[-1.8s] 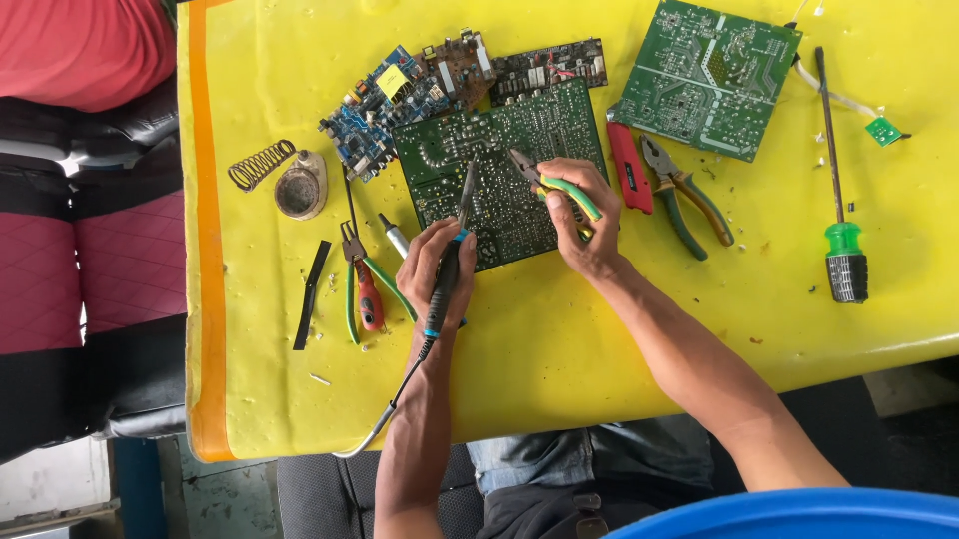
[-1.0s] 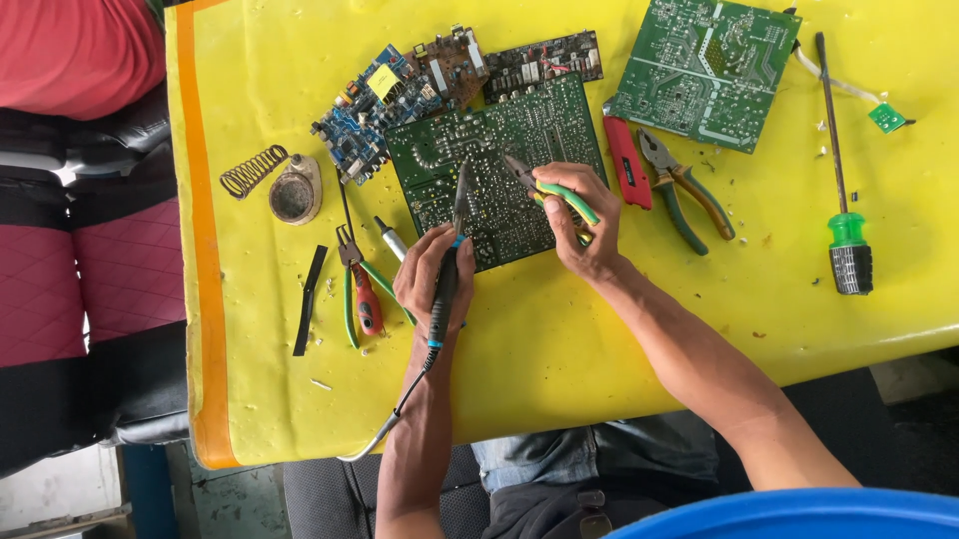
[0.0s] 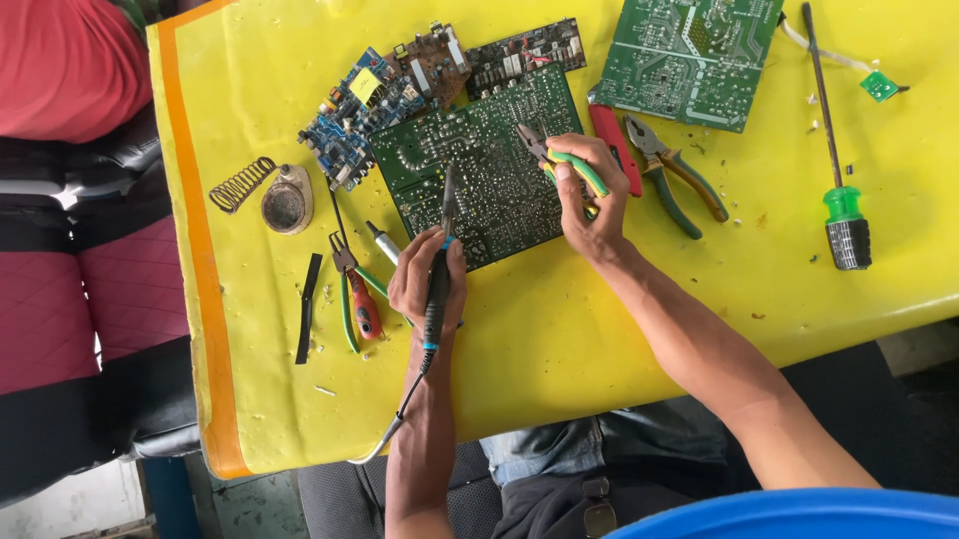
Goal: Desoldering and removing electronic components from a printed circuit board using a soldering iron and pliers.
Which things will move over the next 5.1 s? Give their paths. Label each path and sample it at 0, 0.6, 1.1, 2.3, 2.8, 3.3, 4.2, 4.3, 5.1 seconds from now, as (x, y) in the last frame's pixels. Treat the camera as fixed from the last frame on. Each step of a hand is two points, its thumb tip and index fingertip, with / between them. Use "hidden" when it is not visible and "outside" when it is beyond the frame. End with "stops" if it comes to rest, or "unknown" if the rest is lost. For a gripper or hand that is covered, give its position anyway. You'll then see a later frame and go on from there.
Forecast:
green and yellow handled pliers: (557, 162) (567, 155) (568, 162) (559, 171) (556, 173) (558, 174) (557, 175) (552, 183) (547, 186)
right hand: (566, 166)/(554, 146) (573, 158)/(563, 136) (573, 165)/(561, 146) (568, 172)/(556, 155) (562, 174)/(551, 156) (559, 177)/(549, 157) (560, 179)/(550, 157) (555, 185)/(542, 167) (551, 187)/(538, 170)

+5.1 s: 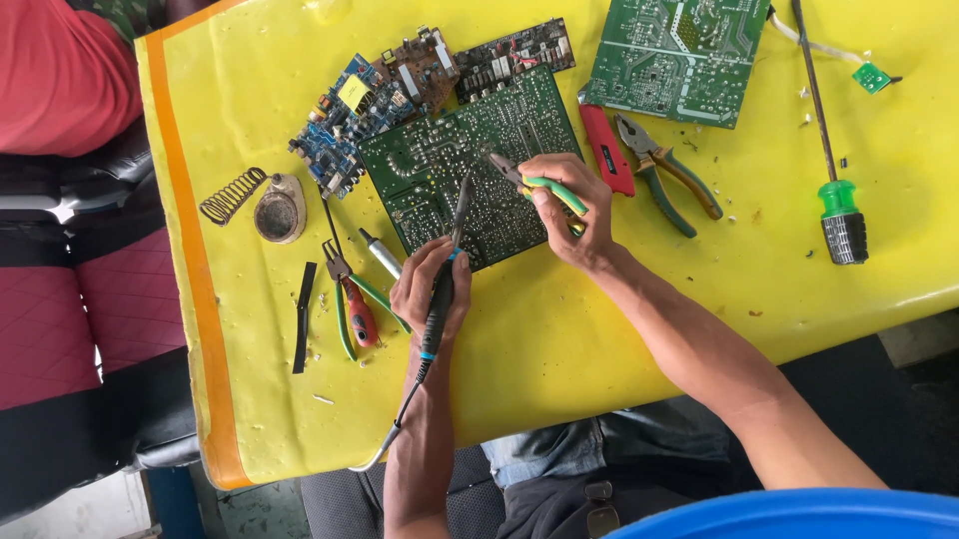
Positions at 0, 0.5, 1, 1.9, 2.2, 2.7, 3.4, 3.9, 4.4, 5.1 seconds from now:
left hand: (463, 254)/(453, 249) (462, 254)/(452, 249) (458, 257)/(450, 252) (455, 255)/(446, 250) (458, 256)/(447, 252) (455, 255)/(445, 251) (452, 252)/(442, 247) (452, 254)/(442, 249) (445, 249)/(436, 247) (440, 250)/(430, 248)

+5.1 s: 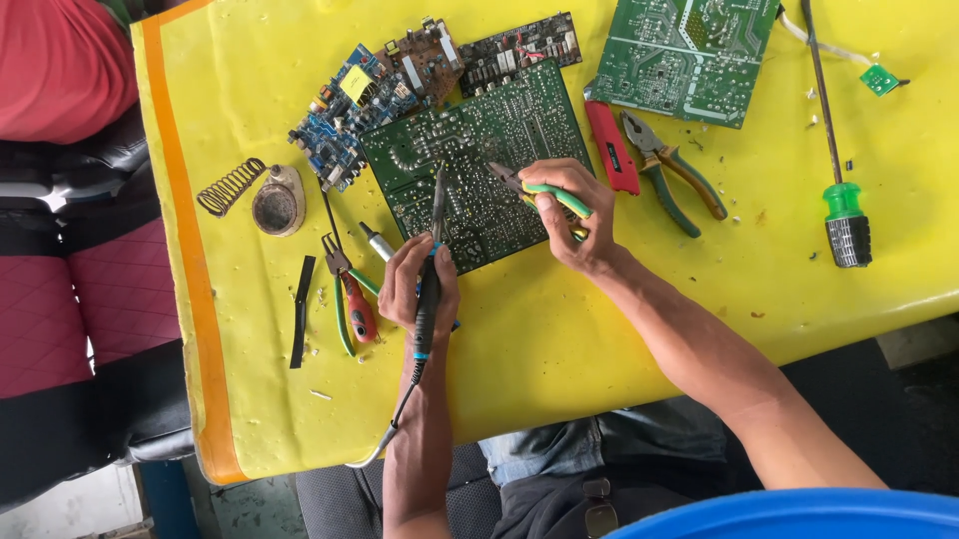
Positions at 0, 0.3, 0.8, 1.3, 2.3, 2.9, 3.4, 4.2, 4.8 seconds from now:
right hand: (543, 195)/(528, 183) (555, 184)/(538, 167) (550, 189)/(532, 173) (550, 188)/(532, 176) (563, 186)/(544, 181) (563, 191)/(541, 184) (560, 182)/(542, 174) (543, 190)/(536, 163) (531, 196)/(526, 168)

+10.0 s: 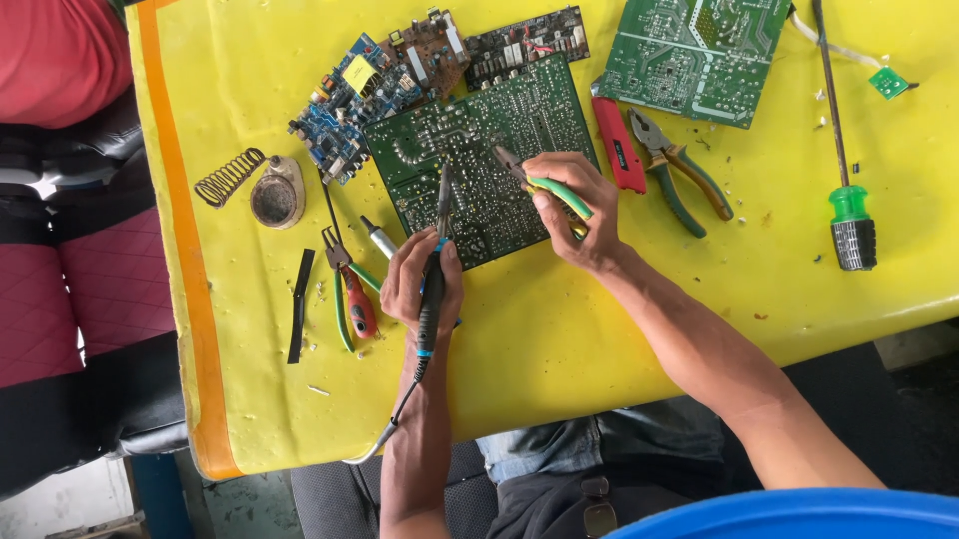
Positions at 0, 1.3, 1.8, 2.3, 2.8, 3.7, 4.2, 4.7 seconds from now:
right hand: (542, 194)/(530, 175) (542, 194)/(530, 174) (541, 199)/(527, 181) (554, 192)/(535, 178) stops

